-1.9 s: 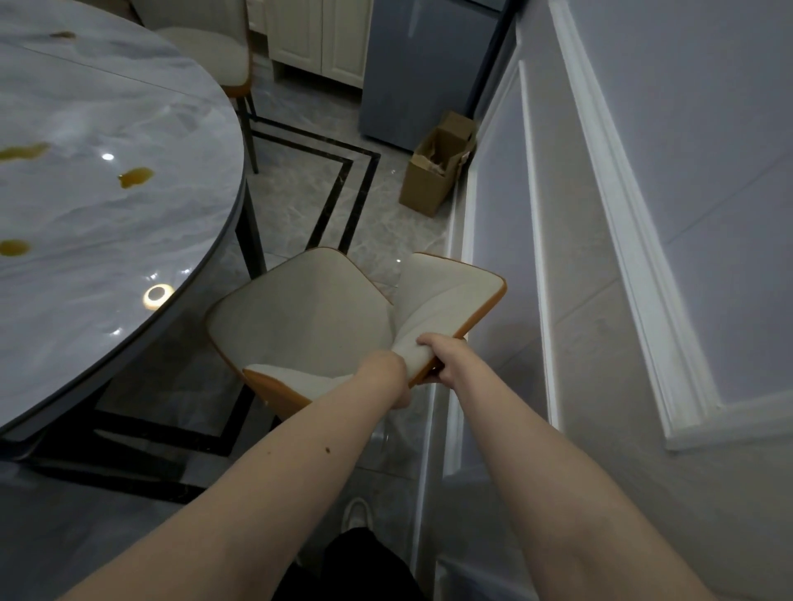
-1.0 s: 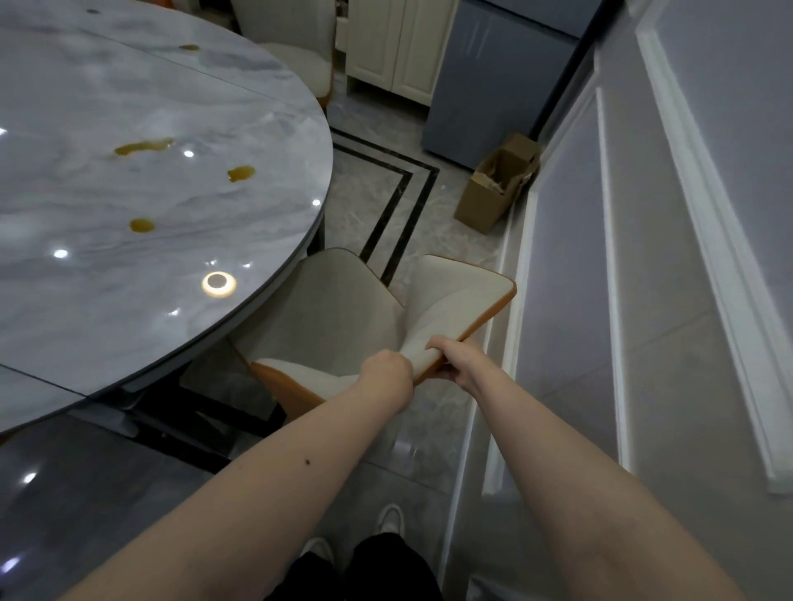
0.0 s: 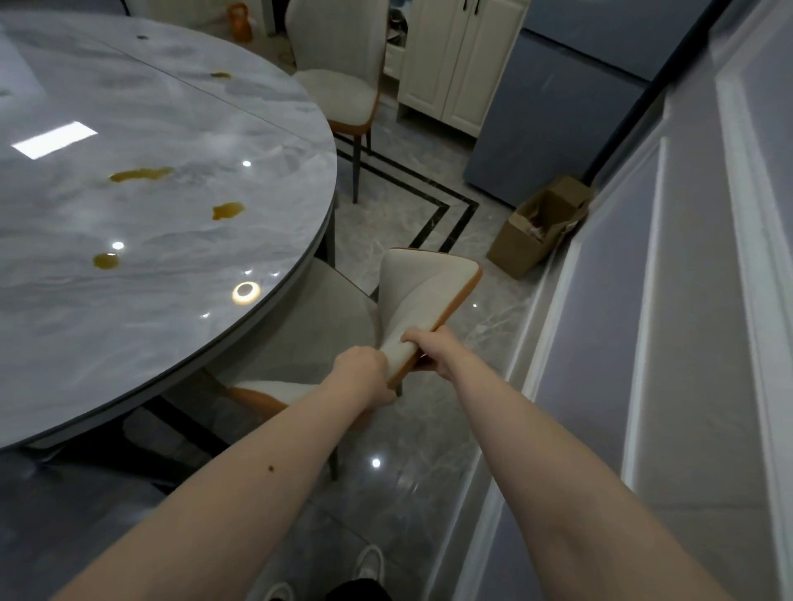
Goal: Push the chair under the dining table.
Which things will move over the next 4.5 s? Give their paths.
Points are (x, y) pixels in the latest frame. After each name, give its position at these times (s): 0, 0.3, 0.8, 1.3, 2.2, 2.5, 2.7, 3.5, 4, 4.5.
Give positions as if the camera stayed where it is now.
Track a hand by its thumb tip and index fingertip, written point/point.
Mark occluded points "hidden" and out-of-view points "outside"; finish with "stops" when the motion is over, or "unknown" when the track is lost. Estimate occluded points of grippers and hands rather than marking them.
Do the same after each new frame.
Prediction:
cream and orange dining chair: (353, 337) (358, 334) (354, 330) (363, 326) (365, 335) (353, 325) (333, 320) (321, 326) (323, 327) (331, 329)
left hand: (394, 386)/(376, 363) (401, 383)/(375, 363) (426, 357)/(398, 337) (430, 358)/(394, 343) (385, 401)/(356, 376) (369, 378)/(344, 373) (342, 371)/(319, 369) (323, 378)/(300, 374) (335, 376)/(302, 362) (365, 306)/(341, 318)
right hand: (398, 337)/(412, 335) (401, 324)/(420, 335) (443, 326)/(434, 303) (437, 339)/(406, 323) (422, 325)/(403, 324) (409, 306)/(388, 306) (387, 306)/(371, 305) (371, 303)/(356, 300) (373, 304)/(356, 298) (378, 309)/(359, 288)

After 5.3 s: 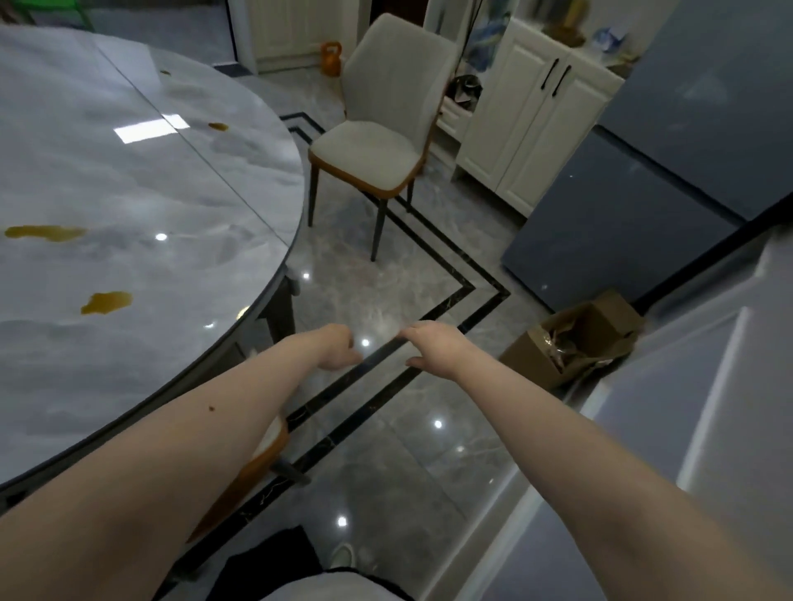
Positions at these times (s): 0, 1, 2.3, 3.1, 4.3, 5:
cream and orange dining chair: (378, 124) (378, 124) (378, 124) (382, 124) (374, 130) (357, 143)
left hand: (363, 357)/(349, 348) (476, 164)/(466, 165) (444, 35)/(434, 38) (410, 32)/(408, 43) (434, 50)/(427, 53) (417, 55)/(409, 58)
right hand: (405, 357)/(395, 331) (501, 172)/(496, 161) (464, 35)/(455, 30) (417, 20)/(404, 15) (410, 41)/(401, 44) (394, 50)/(387, 50)

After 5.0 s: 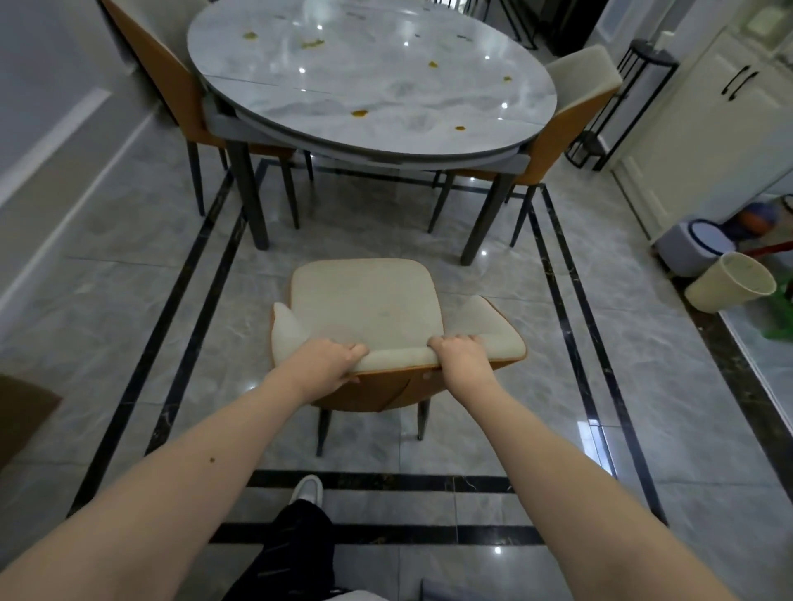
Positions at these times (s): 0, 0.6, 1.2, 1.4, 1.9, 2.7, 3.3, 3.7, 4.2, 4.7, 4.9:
cream and orange dining chair: (382, 344) (378, 282) (368, 240) (376, 234) (383, 223) (383, 219) stops
left hand: (363, 373)/(365, 347) (351, 263)/(356, 248) (325, 191)/(336, 178) (340, 183)/(345, 173) (348, 160)/(352, 150) (345, 160)/(346, 150) (346, 157)/(349, 149) (344, 156)/(345, 148) (343, 160)/(345, 151) (352, 164)/(352, 155) (353, 163)/(352, 154)
right hand: (426, 366)/(431, 349) (409, 267)/(409, 254) (405, 208)/(411, 193) (414, 197)/(420, 184) (419, 174)/(420, 161) (423, 167)/(420, 159) (426, 168)/(422, 160) (425, 167)/(420, 160) (423, 169)/(420, 162) stops

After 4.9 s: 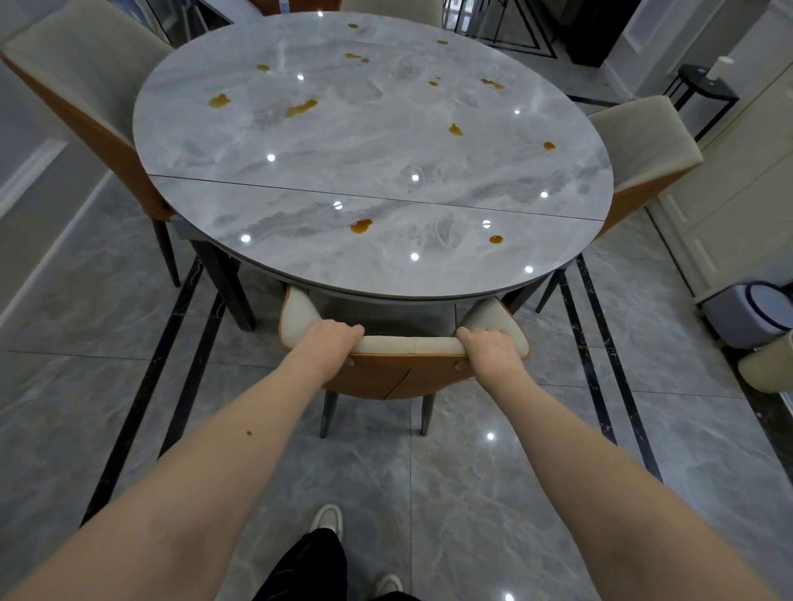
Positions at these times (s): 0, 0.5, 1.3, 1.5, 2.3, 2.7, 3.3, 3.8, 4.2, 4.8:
cream and orange dining chair: (396, 354) (398, 356) (592, 239) stops
left hand: (352, 349)/(350, 333) (353, 359)/(353, 332) (569, 346)/(556, 327) (639, 348)/(624, 333) (732, 221)/(720, 216) (745, 166)/(731, 163) (725, 131)/(701, 130) (702, 133)/(654, 142) (698, 132)/(657, 149) (682, 150)/(670, 153)
right hand: (459, 357)/(459, 336) (458, 364)/(463, 339) (622, 360)/(617, 334) (716, 365)/(714, 336) (785, 235)/(786, 219) (784, 192)/(782, 176) (739, 133)/(729, 116) (686, 120)/(670, 105) (665, 122)/(650, 122) (666, 115)/(654, 116)

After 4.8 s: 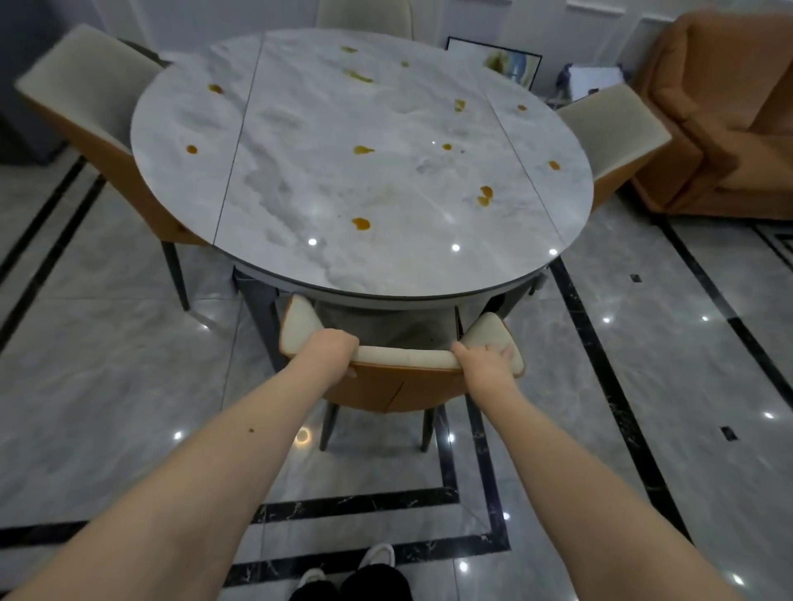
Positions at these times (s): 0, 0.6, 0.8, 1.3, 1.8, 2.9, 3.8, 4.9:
cream and orange dining chair: (396, 366) (407, 363) (410, 364) (413, 360) (419, 361) (420, 362) (425, 360) (428, 361)
left hand: (354, 370)/(348, 350) (374, 364)/(365, 349) (379, 369)/(370, 352) (379, 369)/(375, 349) (370, 357)/(372, 347) (365, 357)/(370, 348) (371, 355)/(373, 351) (372, 363)/(375, 353)
right hand: (467, 375)/(454, 350) (483, 362)/(469, 348) (487, 361)/(473, 348) (489, 361)/(478, 343) (487, 362)/(480, 343) stops

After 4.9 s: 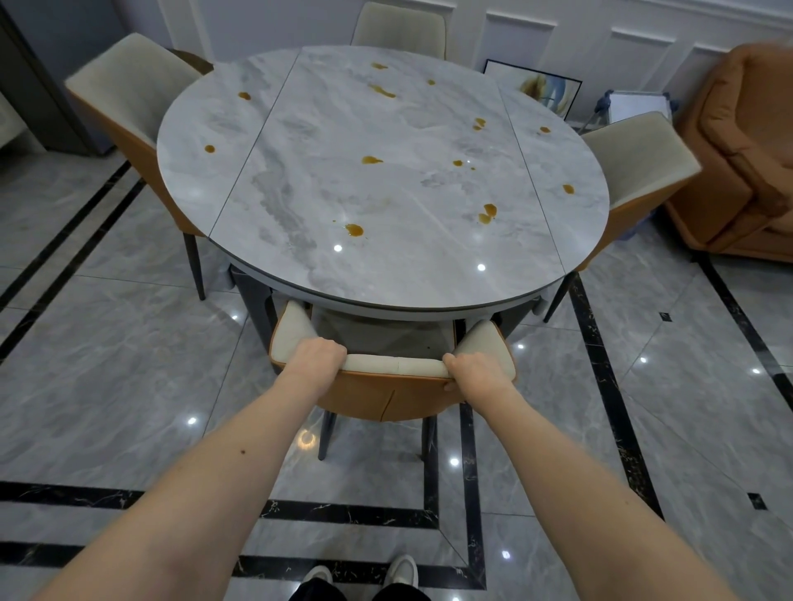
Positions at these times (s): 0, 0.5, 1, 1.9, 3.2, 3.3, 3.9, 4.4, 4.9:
left hand: (328, 365)/(335, 357) (331, 366)/(336, 359) (332, 366)/(337, 360) (328, 368)/(334, 360) (487, 351)/(480, 343) (520, 346)/(511, 340) (670, 321)/(651, 318) (687, 242)/(673, 242) (708, 194)/(697, 196)
right hand: (444, 376)/(447, 363) (448, 377)/(450, 365) (455, 381)/(451, 365) (449, 380)/(450, 367) (547, 369)/(547, 341) (583, 367)/(583, 341) (735, 341)/(734, 326) (752, 250)/(749, 239) (759, 206)/(756, 198)

